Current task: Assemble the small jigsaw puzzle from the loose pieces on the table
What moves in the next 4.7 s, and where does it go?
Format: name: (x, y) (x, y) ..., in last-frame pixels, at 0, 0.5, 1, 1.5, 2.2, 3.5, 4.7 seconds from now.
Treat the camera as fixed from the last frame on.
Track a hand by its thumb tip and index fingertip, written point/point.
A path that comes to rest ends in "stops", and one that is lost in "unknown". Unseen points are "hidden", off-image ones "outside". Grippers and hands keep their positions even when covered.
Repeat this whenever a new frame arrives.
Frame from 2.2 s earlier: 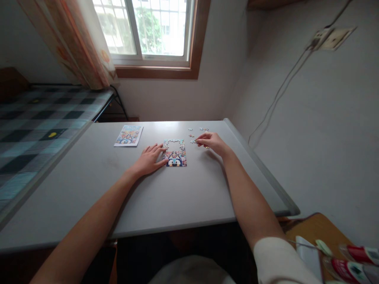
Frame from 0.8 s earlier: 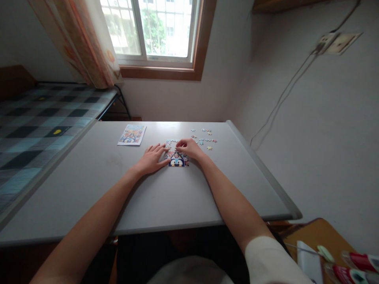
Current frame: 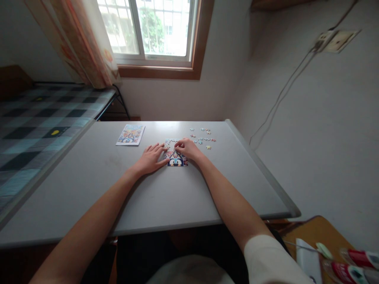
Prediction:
right hand: (175, 149)/(174, 148) (176, 149)/(175, 149) (177, 147)/(175, 148) (176, 146)/(177, 148) (180, 145)/(181, 149) (179, 145)/(181, 149) (194, 135)/(194, 135)

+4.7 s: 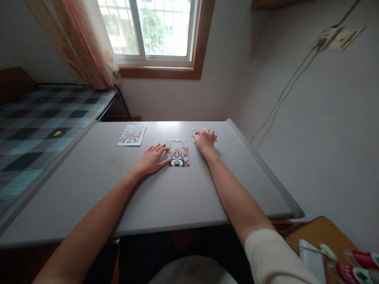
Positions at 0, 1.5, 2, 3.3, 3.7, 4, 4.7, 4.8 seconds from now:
small orange-patterned puzzle piece: (194, 136) (174, 143) (172, 149) stops
right hand: (195, 135)/(195, 135) (176, 143)/(173, 143) (172, 148)/(170, 149) (173, 149)/(172, 150) (177, 147)/(175, 148) (175, 149)/(174, 149) (191, 142)/(190, 143) (190, 147)/(189, 148)

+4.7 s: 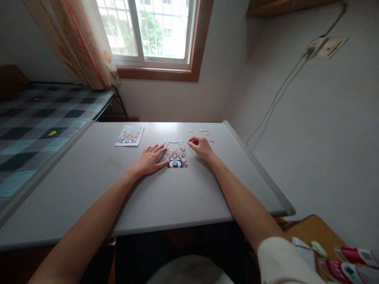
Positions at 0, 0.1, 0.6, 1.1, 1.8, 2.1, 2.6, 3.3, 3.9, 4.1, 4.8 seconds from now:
small pastel puzzle piece: (206, 130) (206, 130) (206, 130) (206, 130) (206, 130) (206, 130) (206, 130) (205, 117) (179, 143) stops
right hand: (188, 142)/(187, 144) (187, 147)/(186, 149) (184, 151)/(183, 151) (184, 152)/(183, 151) (189, 142)/(187, 141) (207, 128)/(206, 127) (206, 132)/(206, 131) (206, 120)/(206, 118) (181, 144)/(179, 144) stops

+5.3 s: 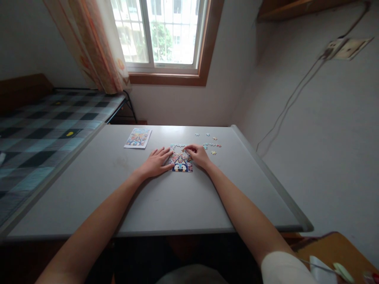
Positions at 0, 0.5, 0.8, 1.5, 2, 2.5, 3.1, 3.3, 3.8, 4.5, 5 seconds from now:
right hand: (187, 149)/(184, 150) (188, 149)/(185, 150) (189, 148)/(186, 149) (187, 153)/(183, 154) (186, 154)/(182, 155) (186, 155)/(184, 156) (183, 154)/(183, 153) (182, 155)/(182, 153) (185, 154)/(182, 153) (185, 154)/(184, 155) (216, 141)/(213, 140)

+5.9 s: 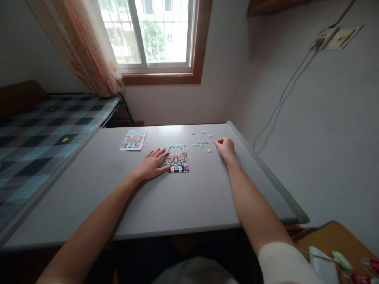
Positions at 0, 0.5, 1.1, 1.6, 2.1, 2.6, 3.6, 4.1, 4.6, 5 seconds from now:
small reddish puzzle piece: (216, 143) (214, 139) (177, 139) (174, 150) stops
right hand: (216, 143)/(216, 143) (215, 140)/(215, 139) (179, 138)/(176, 139) (176, 150)/(173, 151) (177, 151)/(174, 152) (177, 152)/(174, 152) (175, 152)/(174, 152) (176, 151)/(175, 152) (201, 138)/(199, 137) (209, 147)/(208, 147)

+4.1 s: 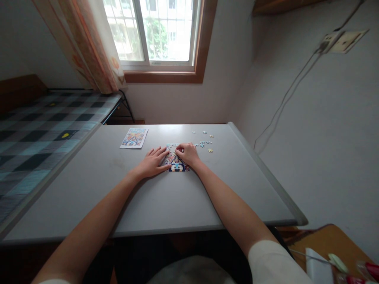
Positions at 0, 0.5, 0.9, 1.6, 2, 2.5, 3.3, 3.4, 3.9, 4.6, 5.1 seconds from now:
small yellow puzzle piece: (210, 150) (210, 150) (210, 150) (210, 150) (200, 140) (172, 147) (173, 150) stops
right hand: (176, 150)/(175, 151) (202, 138)/(200, 137) (210, 147)/(209, 146) (209, 152)/(209, 150) (198, 141)/(199, 139) (172, 146)/(173, 145) (173, 149)/(171, 149) (173, 149)/(171, 149) (173, 149)/(170, 150) (172, 149)/(170, 150) (176, 147)/(174, 147)

